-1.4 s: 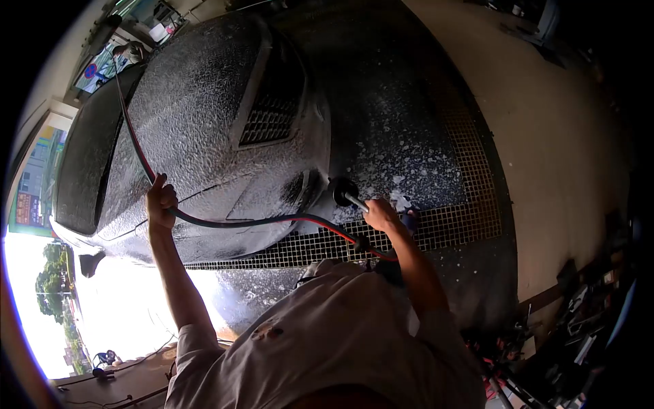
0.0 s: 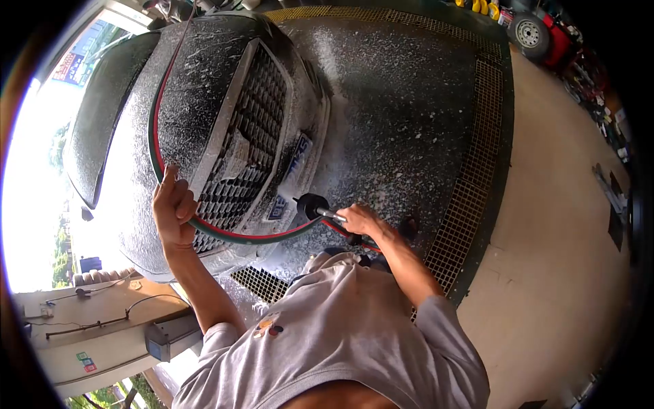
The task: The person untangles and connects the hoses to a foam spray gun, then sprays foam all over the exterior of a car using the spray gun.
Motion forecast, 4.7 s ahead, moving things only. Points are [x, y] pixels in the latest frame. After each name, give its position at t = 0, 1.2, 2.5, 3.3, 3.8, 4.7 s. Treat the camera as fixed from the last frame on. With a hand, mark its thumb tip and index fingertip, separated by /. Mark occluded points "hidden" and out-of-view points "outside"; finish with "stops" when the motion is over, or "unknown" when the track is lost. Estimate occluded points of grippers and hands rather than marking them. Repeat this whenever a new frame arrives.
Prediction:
foam spray gun with black canister: [324, 212] outside outside outside outside outside
red and blue twin hose: [250, 239] outside outside outside outside outside
left hand: [167, 176]/[175, 172] outside outside outside outside outside
right hand: [345, 218]/[343, 218] outside outside outside outside outside

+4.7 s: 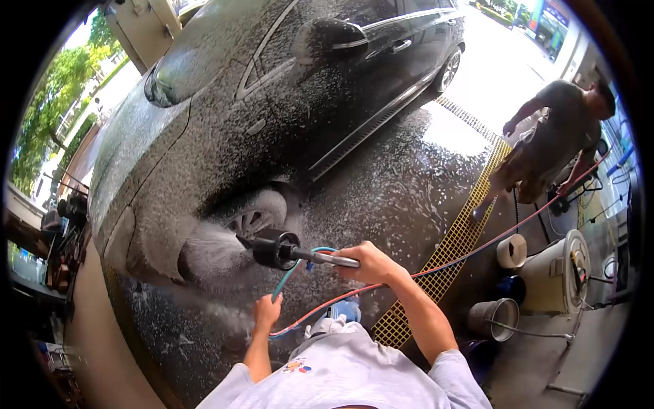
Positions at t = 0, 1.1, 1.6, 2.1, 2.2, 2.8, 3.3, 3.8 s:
foam spray gun with black canister: [295, 253] [487, 67] [411, 124] [472, 84] [484, 82] [472, 85] [479, 75] [498, 61]
red and blue twin hose: [291, 271] [439, 117] [411, 139] [461, 118] [470, 115] [476, 94] [492, 103] [487, 107]
left hand: [279, 292]/[274, 298] [414, 141]/[408, 158] [396, 152]/[399, 164] [446, 129]/[444, 133] [460, 123]/[456, 124] [465, 86]/[468, 94] [478, 83]/[475, 83] [482, 102]/[474, 100]
right hand: [341, 264]/[333, 253] [487, 72]/[487, 77] [430, 131]/[423, 128] [485, 98]/[483, 95] [492, 95]/[490, 94] [487, 97]/[484, 95] [489, 93]/[488, 90] [511, 80]/[509, 77]

